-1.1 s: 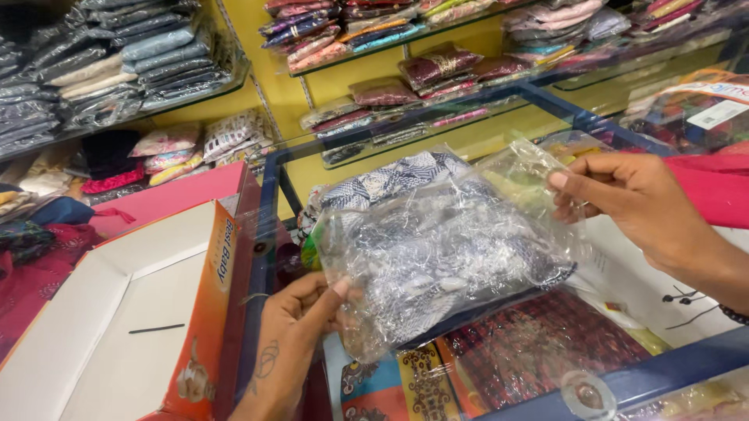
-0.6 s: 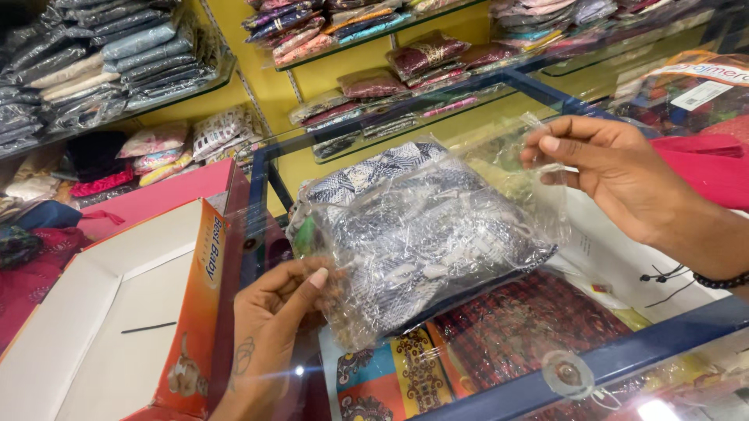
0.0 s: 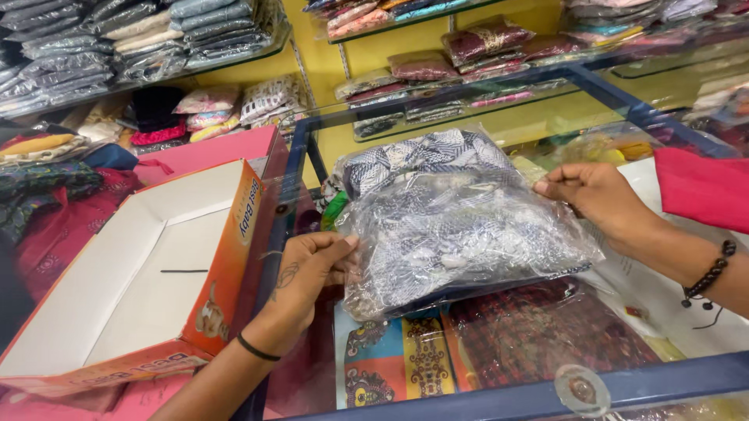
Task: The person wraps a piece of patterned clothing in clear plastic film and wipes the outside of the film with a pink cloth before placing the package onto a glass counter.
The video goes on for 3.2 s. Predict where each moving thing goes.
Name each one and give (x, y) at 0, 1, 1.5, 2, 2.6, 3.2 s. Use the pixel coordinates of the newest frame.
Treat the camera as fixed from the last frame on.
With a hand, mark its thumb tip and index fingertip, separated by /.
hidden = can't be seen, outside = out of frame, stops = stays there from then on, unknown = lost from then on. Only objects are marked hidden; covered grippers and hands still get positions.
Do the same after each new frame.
blue-and-white patterned garment in clear plastic: (454, 225) (460, 215) (457, 216) (453, 210) (434, 211) (426, 219)
left hand: (351, 237)/(354, 253) (358, 200)/(354, 211) (355, 196)/(337, 176) (474, 267)/(462, 199) (432, 230)/(430, 188) (384, 202)/(379, 171)
right hand: (541, 188)/(538, 194) (547, 187)/(543, 191) (540, 187)/(540, 191) (549, 180)/(551, 169) (484, 240)/(468, 188) (468, 288)/(419, 246)

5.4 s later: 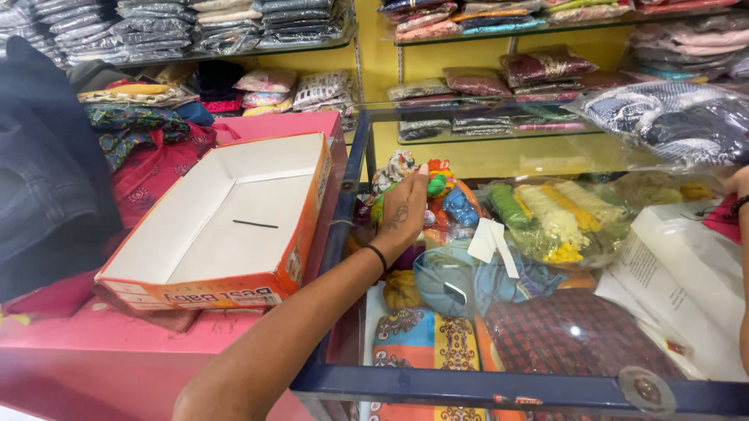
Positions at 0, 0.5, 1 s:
left hand: (423, 174)/(428, 182) (450, 191)/(440, 171) (455, 221)/(448, 179)

